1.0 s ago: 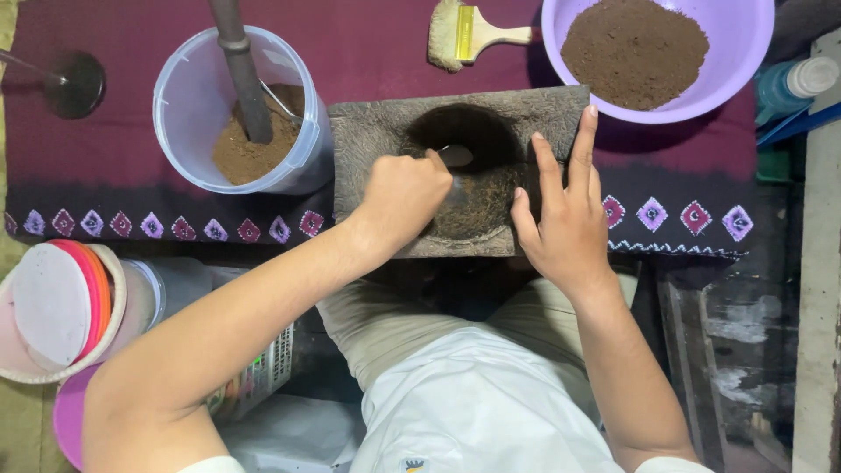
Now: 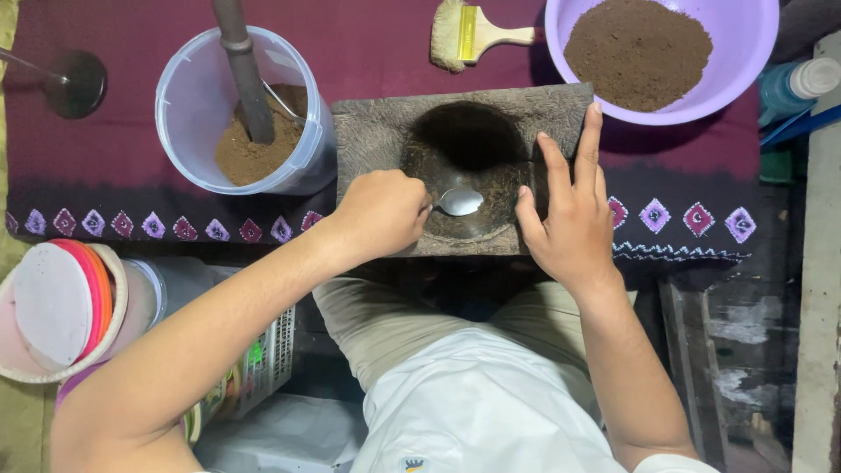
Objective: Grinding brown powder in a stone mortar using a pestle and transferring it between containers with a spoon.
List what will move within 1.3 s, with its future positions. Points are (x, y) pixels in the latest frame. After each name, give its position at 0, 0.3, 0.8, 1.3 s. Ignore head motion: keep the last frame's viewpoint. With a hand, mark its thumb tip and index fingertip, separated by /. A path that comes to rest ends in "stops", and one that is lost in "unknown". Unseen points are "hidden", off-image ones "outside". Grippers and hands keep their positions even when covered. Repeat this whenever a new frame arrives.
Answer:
metal spoon: (453, 202) (462, 195) (525, 50) outside
rectangular stone mortar: (463, 171) (459, 169) (461, 162) (468, 143)
left hand: (420, 208)/(399, 226) (424, 195)/(429, 204) (468, 70)/(477, 97) outside
right hand: (528, 188)/(542, 136) (525, 186)/(541, 134) (556, 180)/(576, 152) (605, 181)/(615, 158)

